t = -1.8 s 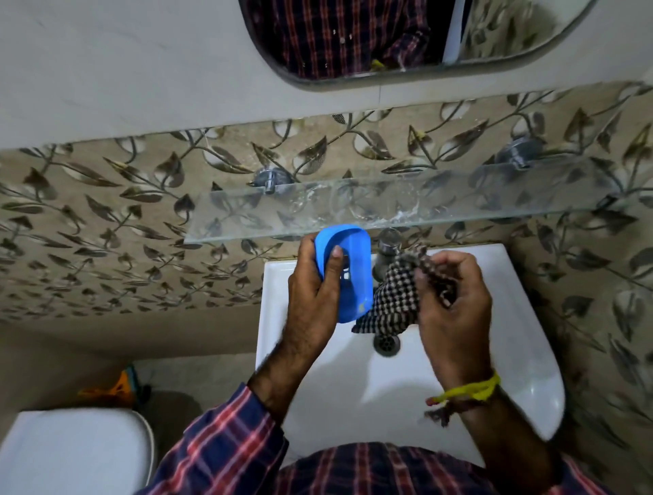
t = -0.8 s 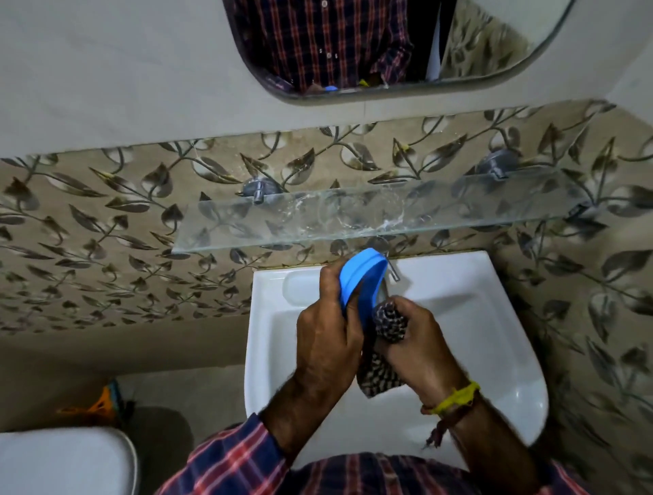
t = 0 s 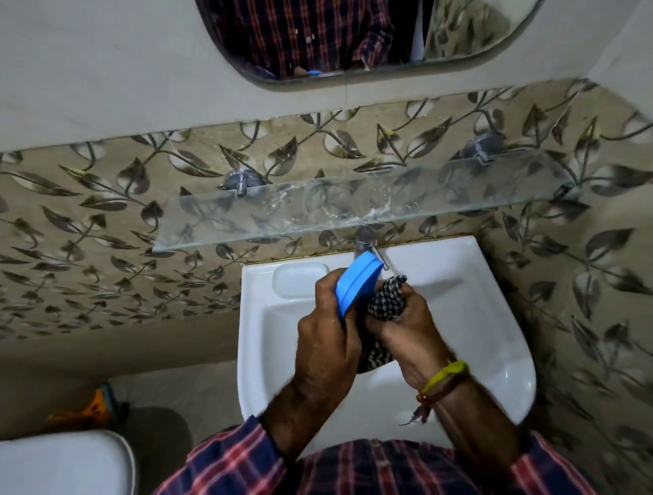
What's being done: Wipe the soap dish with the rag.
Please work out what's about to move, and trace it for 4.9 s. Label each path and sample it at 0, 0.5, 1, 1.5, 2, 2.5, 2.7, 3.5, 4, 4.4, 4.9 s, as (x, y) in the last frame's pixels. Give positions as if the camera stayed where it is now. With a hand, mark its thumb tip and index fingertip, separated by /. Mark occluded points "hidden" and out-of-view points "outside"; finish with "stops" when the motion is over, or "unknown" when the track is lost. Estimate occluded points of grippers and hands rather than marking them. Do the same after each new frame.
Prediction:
blue soap dish with holes: (358, 284) (384, 298) (339, 295) (336, 341) (337, 368) (315, 329) (309, 328) (332, 323) (317, 309) (326, 317) (319, 308)
black and white checkered rag: (382, 311) (391, 310) (406, 315) (372, 338) (330, 320) (338, 331) (331, 327) (340, 293) (366, 313) (323, 275) (360, 334)
left hand: (351, 297)/(345, 267) (371, 312)/(366, 280) (330, 273)/(313, 254) (342, 305)/(367, 305) (347, 347)/(349, 335) (329, 324)/(332, 323) (326, 316)/(324, 309) (336, 324)/(332, 321) (323, 312)/(316, 308) (339, 304)/(329, 304) (326, 298)/(318, 290)
right hand: (354, 318)/(362, 292) (372, 302)/(387, 295) (391, 293)/(404, 281) (357, 296)/(374, 279) (361, 325)/(332, 312) (347, 318)/(325, 300) (349, 307)/(318, 289) (371, 299)/(341, 285) (359, 288)/(353, 266) (356, 280)/(327, 262) (349, 283)/(350, 264)

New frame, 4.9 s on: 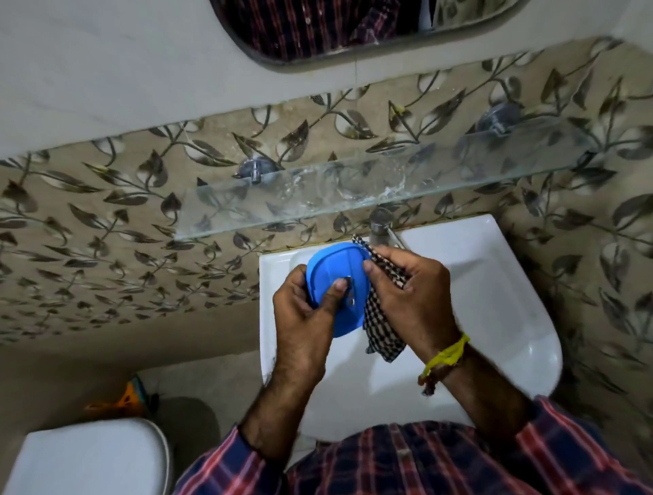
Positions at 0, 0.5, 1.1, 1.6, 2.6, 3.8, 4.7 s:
blue soap dish with holes: (339, 287) (343, 252) (350, 278) (342, 280) (337, 278) (333, 284) (330, 282)
black and white checkered rag: (381, 311) (359, 372) (399, 314) (349, 268) (321, 287) (335, 293) (356, 258)
left hand: (346, 277)/(338, 269) (335, 246)/(324, 236) (363, 290)/(336, 254) (303, 253)/(340, 247) (310, 272)/(333, 262) (304, 269)/(331, 257) (310, 265)/(313, 241)
right hand: (368, 262)/(367, 243) (340, 313)/(341, 319) (387, 269)/(393, 257) (364, 274)/(345, 255) (343, 291)/(329, 276) (358, 289)/(338, 285) (350, 257)/(349, 255)

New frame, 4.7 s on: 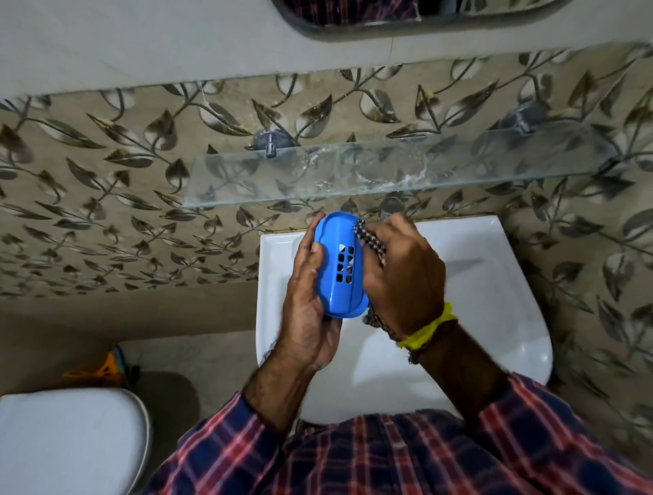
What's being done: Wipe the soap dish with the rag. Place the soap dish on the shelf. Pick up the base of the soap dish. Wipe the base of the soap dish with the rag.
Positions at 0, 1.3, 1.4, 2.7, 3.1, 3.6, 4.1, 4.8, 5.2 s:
blue soap dish with holes: (342, 265) (340, 263) (335, 255) (361, 245) (389, 157) (393, 158) (382, 163) stops
black and white checkered rag: (371, 243) (357, 301) (356, 343) (404, 301) (422, 277) (418, 270) (426, 286) (422, 302) (430, 307)
white soap dish base: (313, 249) (313, 249) (313, 249) (313, 249) (313, 249) (313, 249) (313, 249) (331, 262) (349, 275)
left hand: (325, 246)/(327, 223) (314, 244)/(324, 223) (311, 239)/(319, 220) (388, 282)/(343, 213) (403, 200)/(371, 119) (396, 189)/(378, 117) (322, 233)/(309, 231) (306, 263)/(300, 259) (324, 275)/(328, 266)
right hand: (366, 242)/(364, 239) (342, 300)/(333, 296) (336, 301)/(326, 295) (404, 264)/(415, 258) (461, 242)/(437, 237) (425, 251)/(419, 241) (438, 263)/(436, 249) (429, 279)/(430, 266) (422, 288)/(434, 277)

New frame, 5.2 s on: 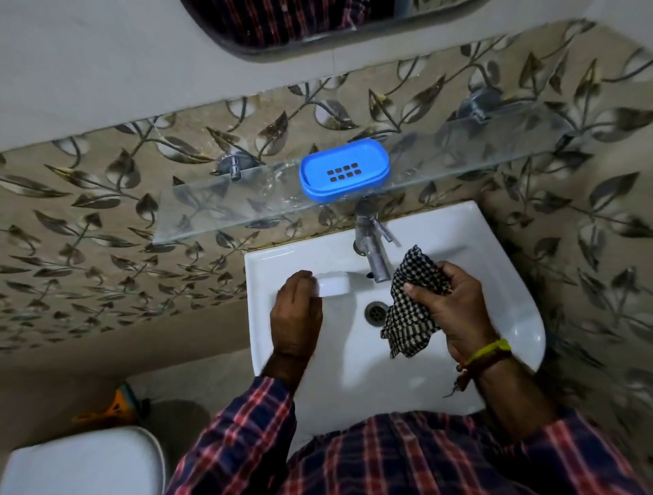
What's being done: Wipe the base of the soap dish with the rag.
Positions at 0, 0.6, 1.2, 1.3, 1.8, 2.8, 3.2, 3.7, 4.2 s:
black and white checkered rag: (413, 304) (387, 319) (381, 316) (379, 328) (386, 338) (365, 335) (358, 339) (344, 331) (349, 322)
white soap dish base: (329, 285) (373, 285) (355, 301) (352, 291) (353, 292) (332, 289) (329, 294) (326, 298) (336, 283)
left hand: (307, 286)/(310, 277) (360, 271)/(366, 261) (339, 262)/(362, 258) (335, 253)/(356, 250) (336, 251)/(357, 250) (327, 272)/(344, 252) (316, 261)/(344, 265) (303, 229)/(346, 259) (318, 240)/(348, 261)
right hand: (403, 287)/(412, 274) (366, 283)/(362, 270) (357, 278)/(341, 266) (351, 297)/(338, 294) (350, 307)/(343, 313) (334, 298)/(329, 288) (331, 301)/(333, 304) (321, 339)/(344, 335) (334, 325)/(344, 323)

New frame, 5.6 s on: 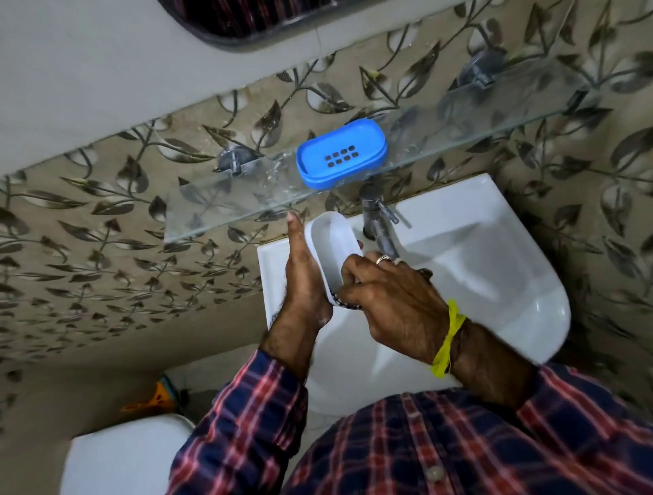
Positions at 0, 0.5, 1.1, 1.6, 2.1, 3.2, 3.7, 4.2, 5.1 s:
black and white checkered rag: (345, 301) (344, 281) (341, 294) (347, 282) (346, 259) (355, 305) (403, 256) (337, 260) (342, 249)
white soap dish base: (333, 255) (342, 288) (339, 262) (352, 256) (344, 259) (341, 259) (329, 260) (329, 273) (329, 266)
left hand: (297, 207)/(334, 226) (314, 239)/(362, 246) (297, 221)/(346, 231) (325, 214)/(357, 223) (315, 212)/(356, 222) (307, 215)/(346, 230) (329, 234)/(323, 226) (326, 262)/(325, 255) (323, 268)/(320, 251)
right hand: (365, 294)/(345, 302) (343, 281)/(332, 280) (345, 292)/(328, 298) (348, 278)/(347, 276) (350, 259)/(345, 261) (371, 296)/(341, 302) (414, 247)/(381, 234) (357, 260)/(329, 246) (348, 245)/(337, 227)

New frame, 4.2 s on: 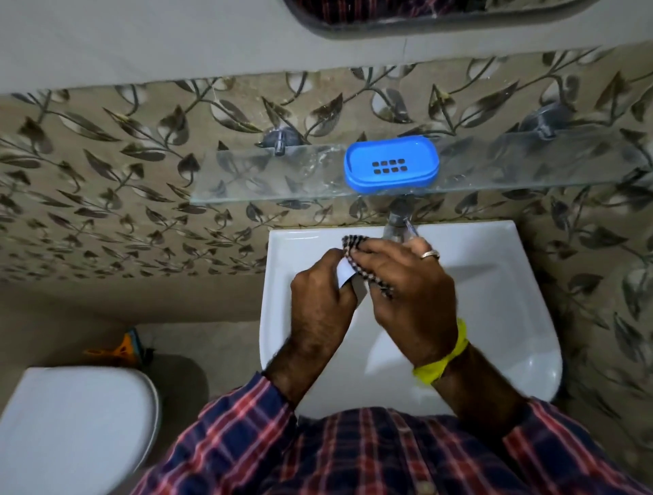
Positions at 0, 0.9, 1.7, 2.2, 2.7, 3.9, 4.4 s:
black and white checkered rag: (362, 265) (371, 256) (385, 253) (375, 259) (379, 259) (381, 301) (399, 265)
white soap dish base: (350, 276) (350, 268) (345, 276) (341, 267) (350, 263) (352, 251) (350, 241)
left hand: (351, 264)/(349, 256) (344, 268)/(345, 251) (334, 266)/(327, 247) (334, 258)/(336, 253) (348, 251)/(346, 241) (333, 237)/(330, 231) (333, 213)/(360, 224)
right hand: (382, 270)/(358, 249) (378, 254)/(372, 232) (394, 255)/(381, 238) (374, 255)/(366, 234) (379, 258)/(373, 235) (380, 251)/(389, 242) (401, 256)/(404, 239)

